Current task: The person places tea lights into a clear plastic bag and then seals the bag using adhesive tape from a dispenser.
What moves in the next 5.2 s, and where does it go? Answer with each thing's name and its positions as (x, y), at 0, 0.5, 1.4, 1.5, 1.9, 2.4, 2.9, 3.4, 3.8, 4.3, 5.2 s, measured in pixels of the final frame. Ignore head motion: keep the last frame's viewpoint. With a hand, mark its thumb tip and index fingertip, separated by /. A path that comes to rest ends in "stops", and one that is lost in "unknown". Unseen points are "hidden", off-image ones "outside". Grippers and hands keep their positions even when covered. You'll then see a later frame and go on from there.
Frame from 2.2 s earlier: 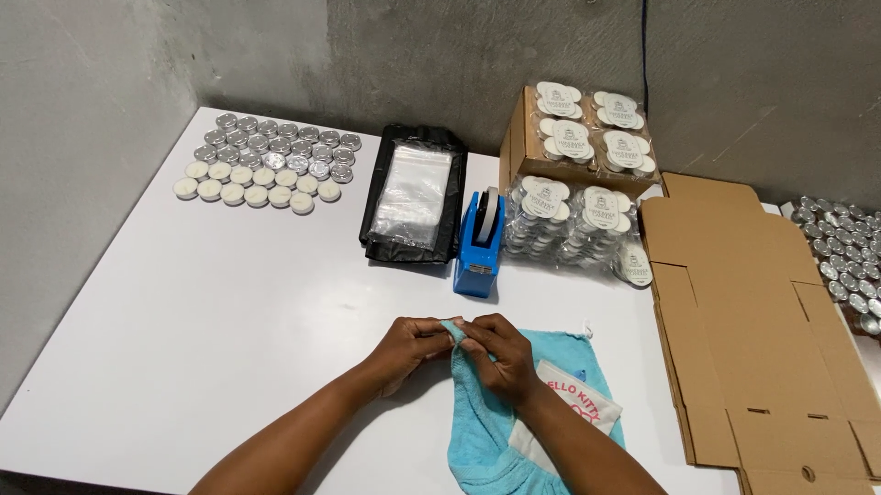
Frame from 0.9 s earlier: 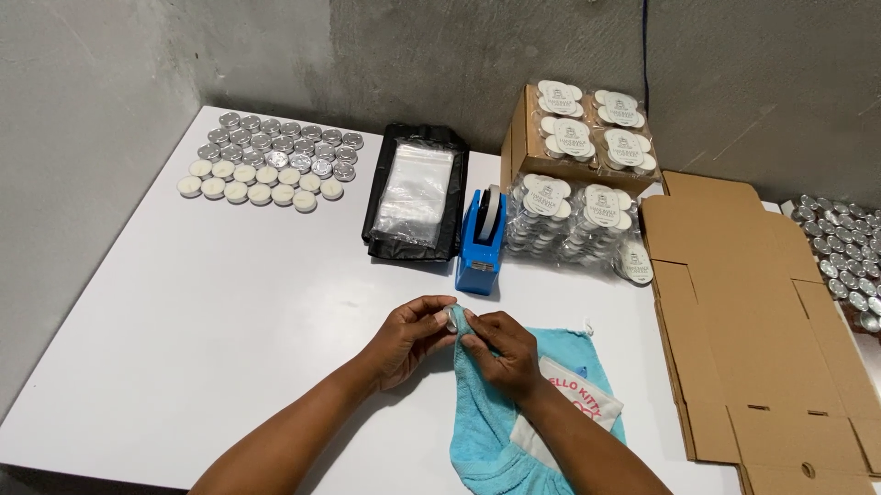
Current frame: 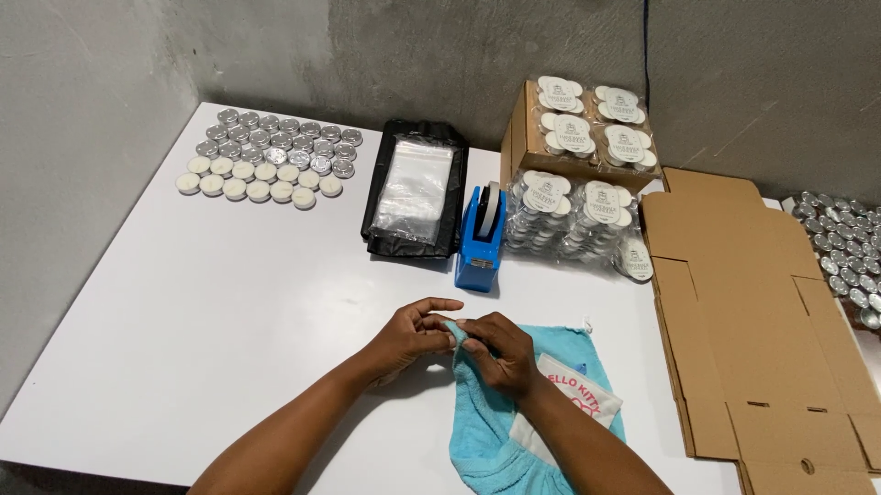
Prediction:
turquoise Hello Kitty towel: (518, 407) (518, 406) (518, 409) (517, 410) (522, 411) (529, 407) (527, 400) (529, 396) (532, 380) (529, 376) (535, 392)
white tea light in metal cup: (454, 320) (455, 320) (456, 315) (457, 316) (453, 315) (438, 286) (441, 296) stops
white tea light in metal cup: (303, 198) (303, 198) (303, 198) (303, 198) (303, 198) (303, 198) (303, 198) (303, 198) (303, 198) (306, 197) (316, 224)
left hand: (455, 343)/(461, 307) (454, 329)/(449, 296) (459, 329)/(447, 303) (459, 329)/(447, 303) (454, 330)/(446, 302) (442, 302)/(431, 274) (444, 307)/(438, 276) (346, 256)/(337, 243) (313, 216)/(284, 194) (316, 209)/(296, 190) (324, 230)/(305, 212)
right hand: (465, 336)/(458, 319) (469, 329)/(464, 304) (459, 338)/(455, 342) (464, 334)/(459, 340) (473, 328)/(467, 335) (484, 316)/(482, 321) (482, 319)/(481, 322) stops

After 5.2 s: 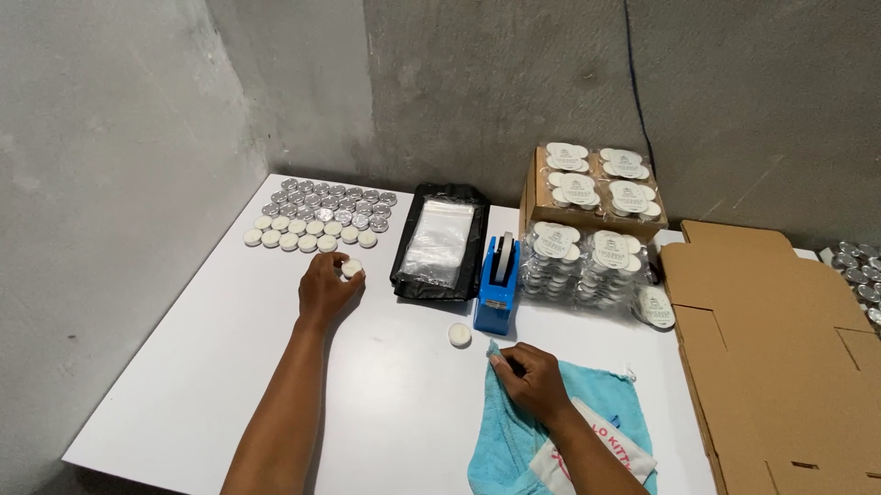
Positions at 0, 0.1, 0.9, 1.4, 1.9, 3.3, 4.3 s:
turquoise Hello Kitty towel: (548, 432) (547, 432) (543, 437) (539, 440) (530, 428) (529, 438) (527, 436)
white tea light in metal cup: (351, 268) (356, 276) (396, 295) (421, 327) (446, 349) (467, 348) (467, 339)
left hand: (358, 276)/(343, 261) (363, 284)/(349, 268) (398, 311)/(393, 290) (422, 348)/(425, 323) (447, 373)/(454, 354) (468, 370)/(471, 333) (471, 360)/(465, 340)
right hand: (492, 361)/(493, 361) (492, 361)/(494, 363) (491, 363)/(484, 360) (491, 346)/(481, 349) (478, 358)/(467, 344) (488, 355)/(480, 333) (484, 358)/(479, 336)

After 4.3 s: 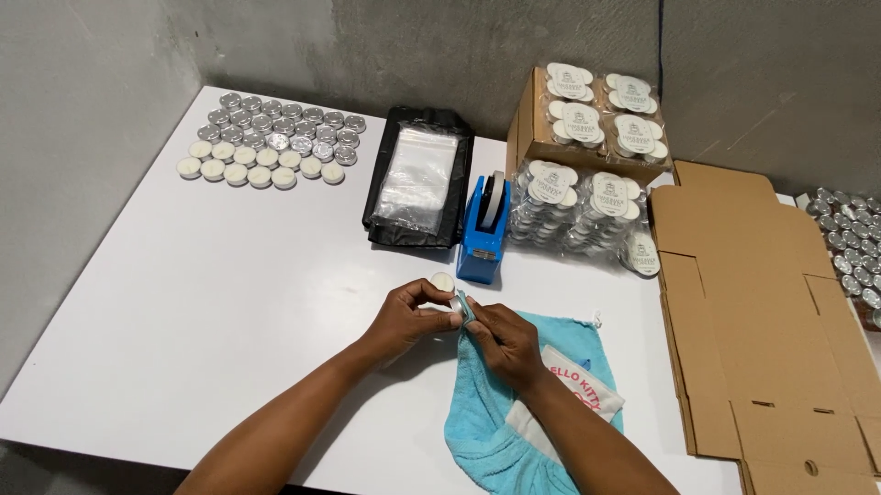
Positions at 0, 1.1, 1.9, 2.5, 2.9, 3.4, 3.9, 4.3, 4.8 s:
white tea light in metal cup: (458, 305) (461, 321) (465, 309) (459, 306) (461, 317) (464, 329) (465, 317) stops
left hand: (459, 321)/(451, 299) (463, 335)/(466, 306) (458, 319)/(457, 288) (460, 310)/(453, 293) (464, 327)/(463, 308) (458, 343)/(464, 300) (456, 327)/(461, 287) (458, 317)/(464, 293) (462, 327)/(461, 299)

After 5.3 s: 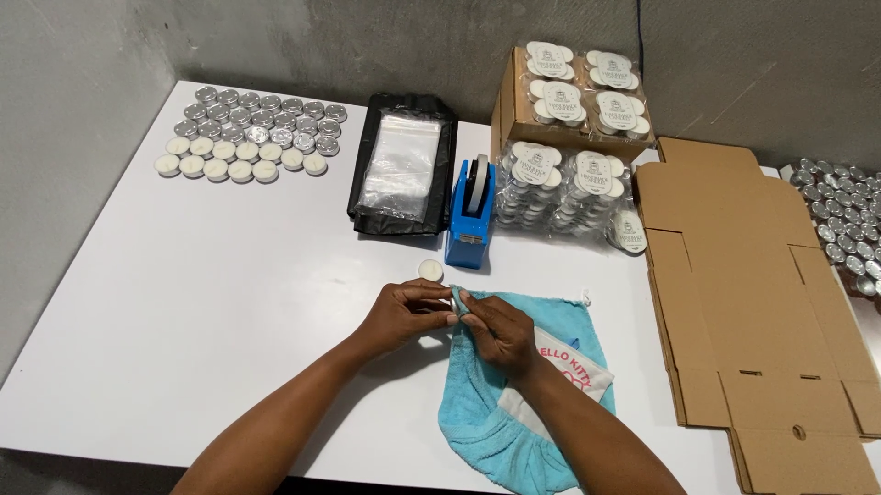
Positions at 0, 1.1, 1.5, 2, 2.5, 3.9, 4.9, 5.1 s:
turquoise Hello Kitty towel: (515, 384) (514, 383) (517, 375) (521, 368) (522, 360) (519, 379) (519, 391) (515, 393)
white tea light in metal cup: (454, 305) (400, 268) stops
white tea light in metal cup: (315, 164) (315, 164) (315, 164) (315, 164) (317, 164) (330, 226) (422, 312) (424, 319)
left hand: (455, 321)/(457, 287) (403, 282)/(397, 247) (351, 250)/(343, 230) (326, 186)/(300, 157) (326, 177)/(312, 161) (346, 235)/(331, 219) (419, 330)/(420, 305) (424, 331)/(427, 304)
right hand: (466, 312)/(459, 291) (475, 294)/(464, 277) (472, 303)/(465, 285) (472, 302)/(463, 284) (470, 300)/(462, 281) (465, 304)/(456, 286) (456, 310)/(445, 296) (441, 329)/(432, 318)

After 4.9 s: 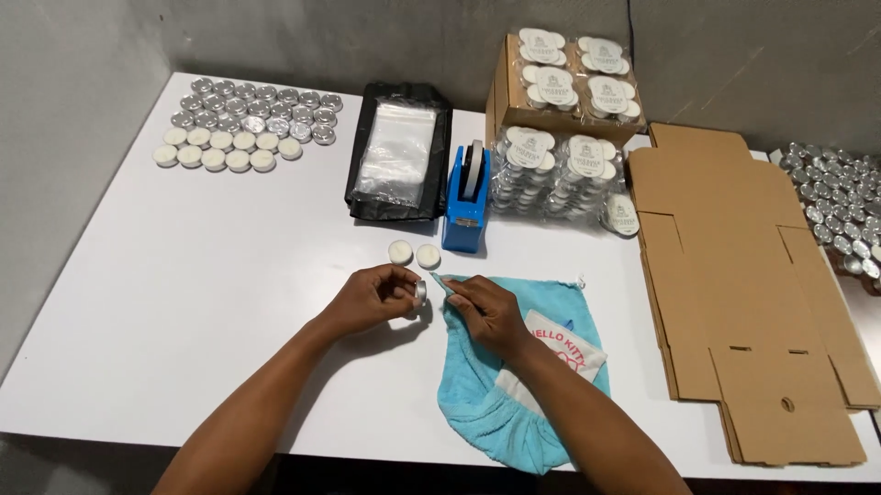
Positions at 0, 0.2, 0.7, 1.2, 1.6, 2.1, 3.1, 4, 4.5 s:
white tea light in metal cup: (420, 293) (421, 300) (428, 304) (434, 307) (434, 300) (428, 290) (435, 309) (433, 292) (433, 294)
left hand: (417, 311)/(418, 287) (422, 311)/(425, 287) (425, 323)/(434, 297) (426, 320)/(430, 280) (428, 312)/(432, 279) (425, 298)/(426, 277) (432, 318)/(437, 292) (427, 296)/(434, 275) (430, 305)/(425, 287)
right hand: (452, 290)/(442, 276) (439, 308)/(430, 297) (432, 317)/(426, 297) (448, 298)/(435, 278) (451, 294)/(443, 276) (443, 300)/(438, 277) stops

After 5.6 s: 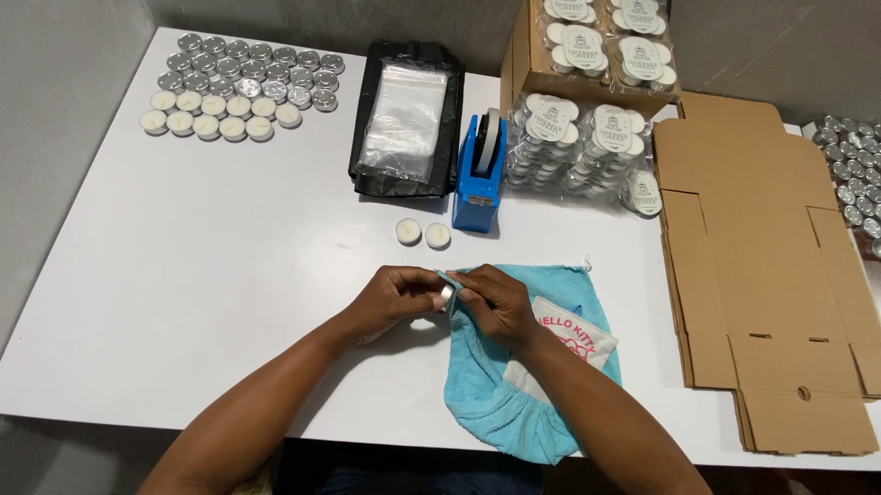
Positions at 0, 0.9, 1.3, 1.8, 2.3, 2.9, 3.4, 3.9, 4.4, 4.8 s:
turquoise Hello Kitty towel: (523, 359) (524, 359) (522, 361) (520, 348) (519, 348) (524, 330) (524, 327) (527, 331) (529, 335) (523, 345)
white tea light in metal cup: (447, 294) (375, 218) (378, 225) (377, 230) (378, 231) (378, 231) (378, 231) (378, 231) (378, 231) hidden
white tea light in metal cup: (288, 115) (288, 115) (288, 115) (288, 115) (288, 115) (288, 115) (293, 116) (302, 148) (323, 186) (392, 243)
left hand: (446, 305)/(451, 283) (378, 234)/(361, 203) (377, 238)/(369, 208) (379, 241)/(368, 210) (346, 224)/(338, 205) (303, 142)/(276, 110) (302, 134)/(282, 105) (320, 154)/(294, 139) (339, 193)/(320, 177) (398, 262)/(391, 235)

